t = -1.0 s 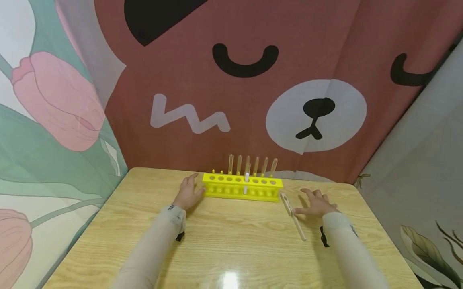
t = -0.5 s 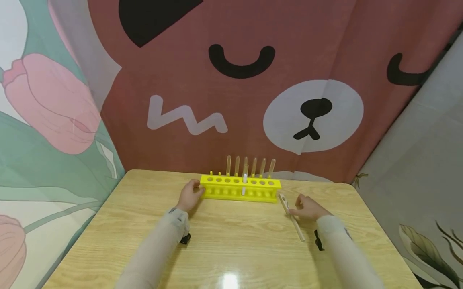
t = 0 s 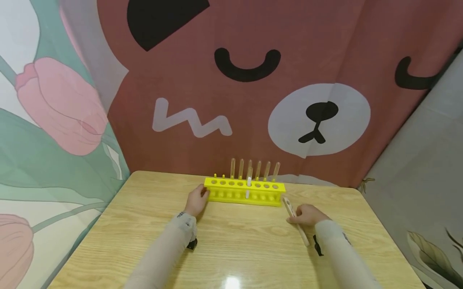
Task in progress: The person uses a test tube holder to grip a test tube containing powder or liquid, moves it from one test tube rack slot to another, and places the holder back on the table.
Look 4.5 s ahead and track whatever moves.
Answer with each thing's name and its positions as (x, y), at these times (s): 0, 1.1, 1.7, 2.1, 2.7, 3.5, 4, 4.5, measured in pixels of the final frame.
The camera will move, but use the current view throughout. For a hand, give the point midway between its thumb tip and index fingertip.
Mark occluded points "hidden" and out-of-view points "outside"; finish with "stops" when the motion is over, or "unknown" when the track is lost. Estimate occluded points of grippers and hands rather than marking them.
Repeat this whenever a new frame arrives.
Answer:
wooden test tube holder: (296, 220) (297, 218) (299, 217) (302, 213) (305, 203) (300, 194) (290, 188) (284, 185)
right hand: (295, 221) (298, 219) (300, 217) (302, 214) (303, 205) (299, 196) (291, 190) (286, 188)

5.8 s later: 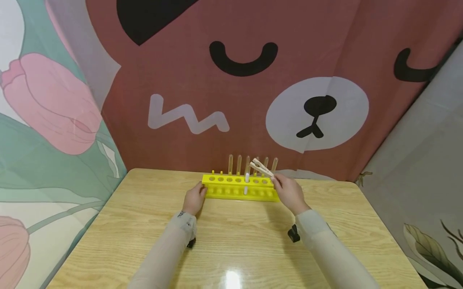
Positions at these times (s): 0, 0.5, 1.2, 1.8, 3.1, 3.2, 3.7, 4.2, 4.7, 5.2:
wooden test tube holder: (271, 175) (267, 173) (264, 173) (263, 175) stops
right hand: (273, 181) (268, 179) (266, 180) (266, 181) (264, 183) (264, 183) (264, 184) (264, 182) stops

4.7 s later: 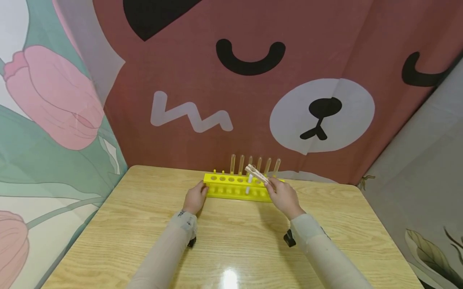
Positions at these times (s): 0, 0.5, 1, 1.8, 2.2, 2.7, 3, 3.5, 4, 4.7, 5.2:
wooden test tube holder: (265, 179) (266, 179) (267, 177) (270, 174) (272, 173) (270, 170) (266, 170) (262, 171) (260, 172) stops
test tube with white powder: (250, 178) (251, 177) (251, 175) (253, 170) (254, 169) (252, 166) (249, 167) (245, 169) (243, 170) stops
right hand: (268, 182) (268, 181) (268, 181) (272, 176) (273, 174) (271, 172) (269, 172) (264, 174) (261, 176) (260, 177) (259, 180)

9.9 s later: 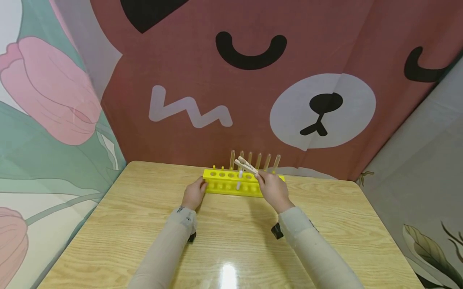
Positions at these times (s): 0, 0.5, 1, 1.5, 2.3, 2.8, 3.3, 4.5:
wooden test tube holder: (256, 172) (257, 171) (260, 170) (265, 171) (278, 174) (287, 179) (291, 181) (296, 195)
right hand: (257, 178) (258, 174) (261, 173) (266, 176) (279, 177) (289, 180) (294, 181) (296, 193)

